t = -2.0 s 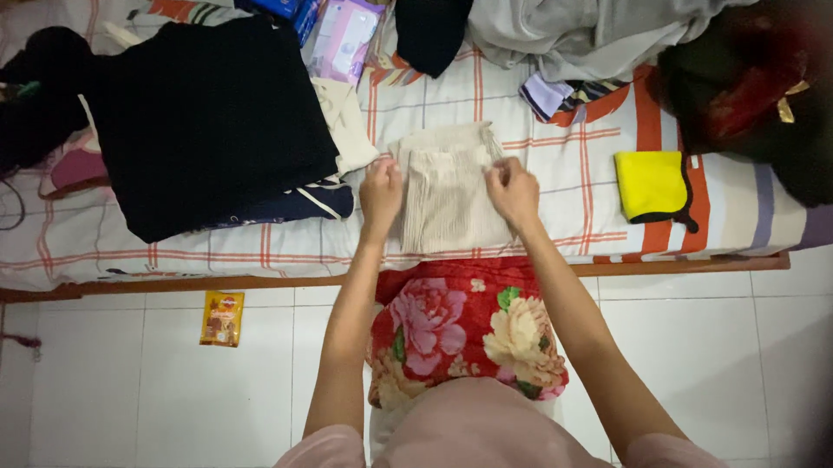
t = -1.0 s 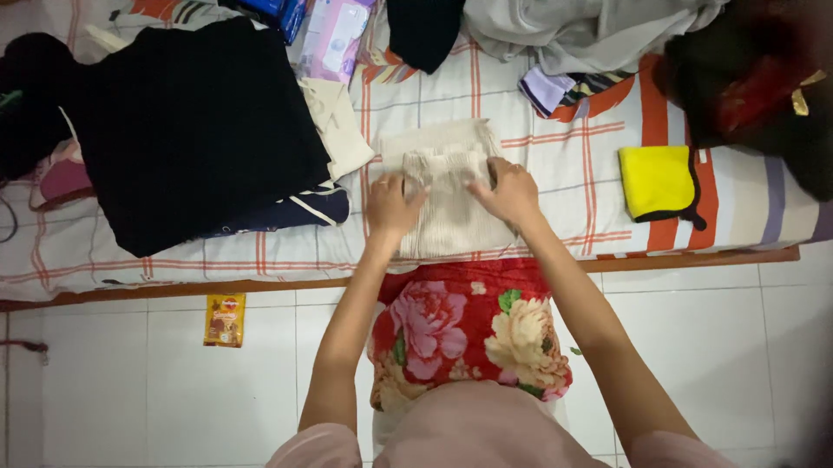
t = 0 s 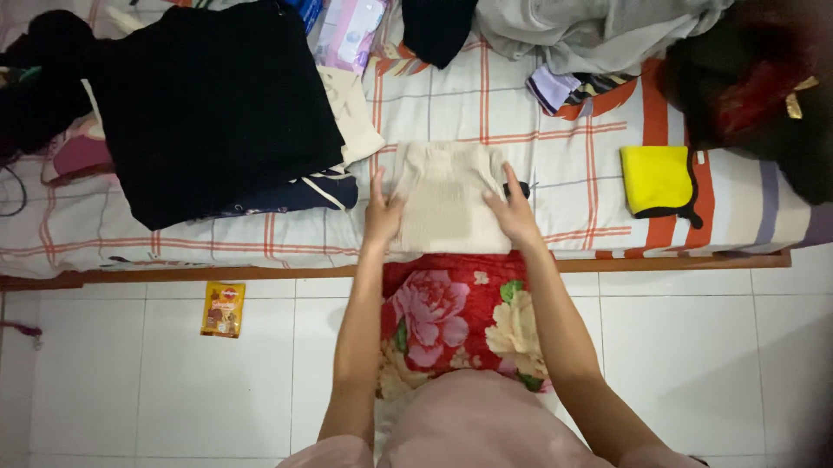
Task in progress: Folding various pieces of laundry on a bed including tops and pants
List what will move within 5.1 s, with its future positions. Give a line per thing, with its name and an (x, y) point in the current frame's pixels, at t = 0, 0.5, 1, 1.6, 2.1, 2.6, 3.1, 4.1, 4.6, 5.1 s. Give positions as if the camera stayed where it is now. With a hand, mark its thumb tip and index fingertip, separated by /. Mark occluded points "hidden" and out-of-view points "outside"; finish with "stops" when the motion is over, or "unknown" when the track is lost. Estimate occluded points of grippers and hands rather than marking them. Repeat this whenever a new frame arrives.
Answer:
cream ribbed garment: (450, 198) (327, 126) (156, 93) (162, 121) stops
khaki shorts: hidden hidden outside outside outside (435, 184) (500, 255) (504, 372) (469, 325) (500, 221)
left hand: (399, 192)/(384, 167) (276, 141)/(281, 93) (207, 129)/(149, 85) (437, 134)/(424, 105) (425, 154)/(419, 139) (402, 146)/(417, 140) (493, 226)/(488, 180) (385, 246)/(403, 244) (391, 233)/(388, 215) (355, 98)/(359, 89)
right hand: (484, 194)/(509, 160) (423, 123)/(431, 65) (243, 97)/(221, 55) (432, 47)/(430, 19) outside (465, 240)/(454, 252) (507, 249)/(530, 198) (647, 244)/(623, 224) (629, 234)/(661, 197) (692, 71)/(729, 51)

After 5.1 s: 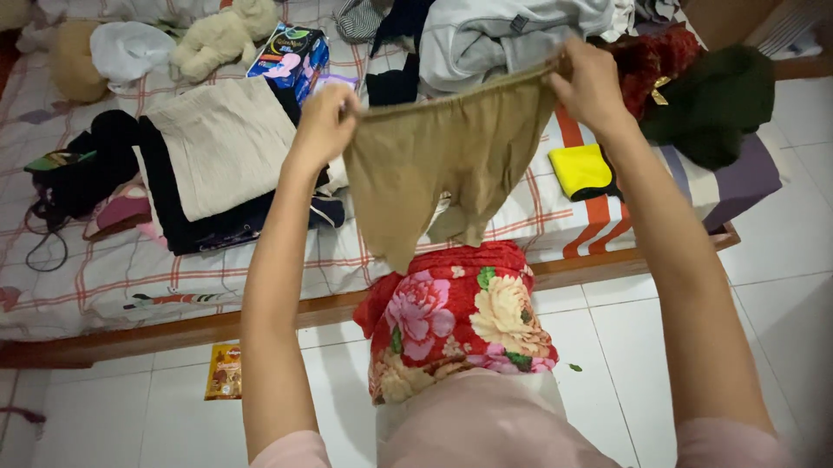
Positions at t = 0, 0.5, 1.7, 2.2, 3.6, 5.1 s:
khaki shorts: (445, 162) (442, 117) (448, 195) (443, 190) (424, 102) (443, 221)
left hand: (349, 112)/(352, 104) (366, 188)/(374, 173) (438, 172)/(436, 152) (438, 162)/(438, 145) (373, 49)/(369, 4) (408, 174)/(403, 175)
right hand: (547, 77)/(561, 62) (547, 149)/(547, 145) (449, 157)/(446, 142) (484, 161)/(486, 143) (471, 64)/(464, 33) (457, 168)/(459, 161)

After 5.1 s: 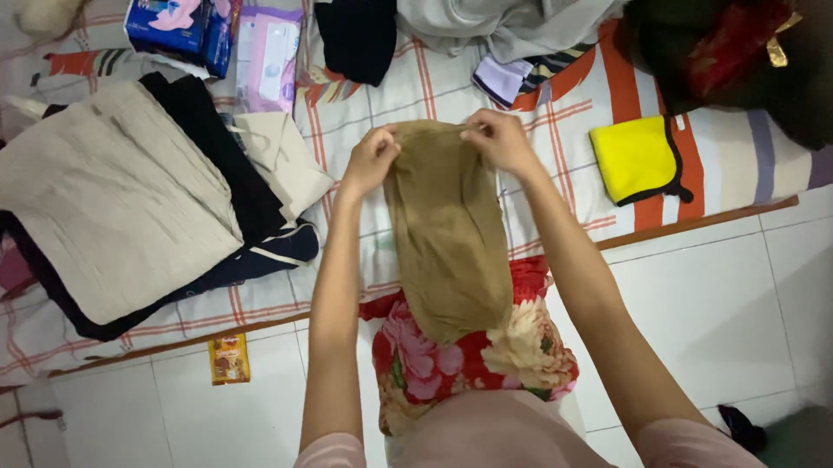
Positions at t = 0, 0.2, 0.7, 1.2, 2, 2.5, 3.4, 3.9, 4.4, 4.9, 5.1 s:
khaki shorts: (449, 231) (450, 227) (450, 222) (443, 218) (448, 274) (320, 334) (458, 227) (447, 221) (463, 232) (456, 183) (456, 195)
left hand: (397, 146)/(391, 147) (403, 135)/(397, 144) (408, 189)/(385, 179) (392, 131)/(391, 120) (351, 203)/(335, 190) (150, 296)/(111, 281) (382, 281)/(368, 276) (371, 270)/(364, 266) (338, 283)/(316, 271) (376, 218)/(354, 211) (380, 225)/(353, 215)
right hand: (464, 136)/(467, 124) (477, 136)/(485, 130) (516, 201)/(512, 193) (469, 133)/(469, 127) (539, 211)/(553, 191) (445, 327)/(441, 300) (499, 135)/(488, 111) (506, 126)/(506, 119) (601, 156)/(593, 148) (554, 192)/(580, 170) (521, 246)/(525, 239)

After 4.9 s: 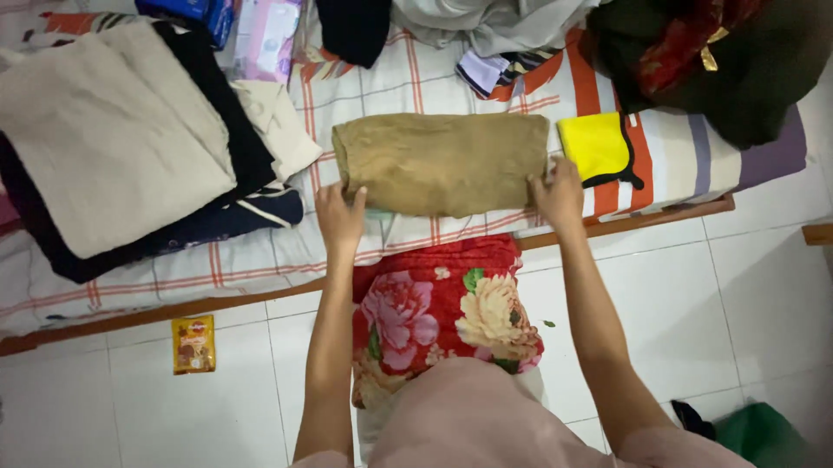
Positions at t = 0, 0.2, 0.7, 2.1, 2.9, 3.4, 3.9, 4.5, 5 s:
khaki shorts: (442, 162) (442, 172) (445, 171) (446, 165) (436, 206) (442, 205) (443, 203) (441, 195) (439, 192)
left hand: (365, 191)/(344, 184) (369, 198)/(344, 187) (361, 200)/(346, 197) (366, 190)/(351, 187) (355, 231)/(325, 212) (335, 195)/(332, 194) (343, 196)/(325, 185) (334, 181)/(327, 176) (436, 145)/(431, 144)
right hand: (531, 176)/(554, 157) (500, 224)/(504, 218) (464, 231)/(467, 220) (460, 204)/(469, 195) (487, 242)/(487, 238) (539, 165)/(540, 161) (544, 156)/(540, 144) (529, 146)/(532, 143) (512, 141)/(517, 140)

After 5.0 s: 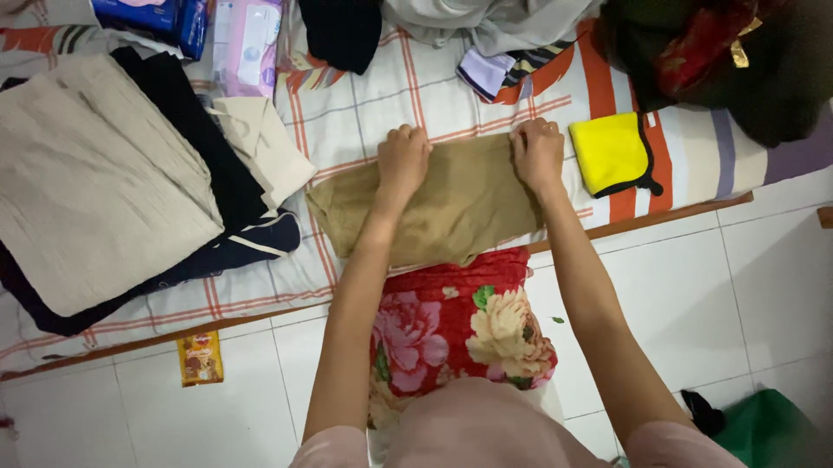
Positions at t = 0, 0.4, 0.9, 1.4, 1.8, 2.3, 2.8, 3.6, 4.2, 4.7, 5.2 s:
khaki shorts: (432, 200) (421, 201) (421, 201) (421, 201) (424, 203) (423, 217) (469, 208) (458, 217) (453, 247) (161, 292) outside
left hand: (428, 143)/(423, 142) (430, 187)/(429, 175) (368, 189)/(345, 164) (348, 228)/(321, 201) (326, 223)/(312, 216) (330, 232)/(315, 220) (421, 216)/(400, 190) (426, 202)/(402, 169) (435, 275)/(440, 234) (32, 274)/outside (45, 146)/outside
right hand: (511, 137)/(517, 135) (439, 179)/(439, 168) (478, 173)/(495, 137) (513, 185)/(530, 155) (378, 213)/(385, 176) (375, 195)/(382, 166) (502, 182)/(506, 162) (489, 185)/(526, 152) (470, 218)/(448, 200) (271, 174)/(260, 152) (52, 142)/outside

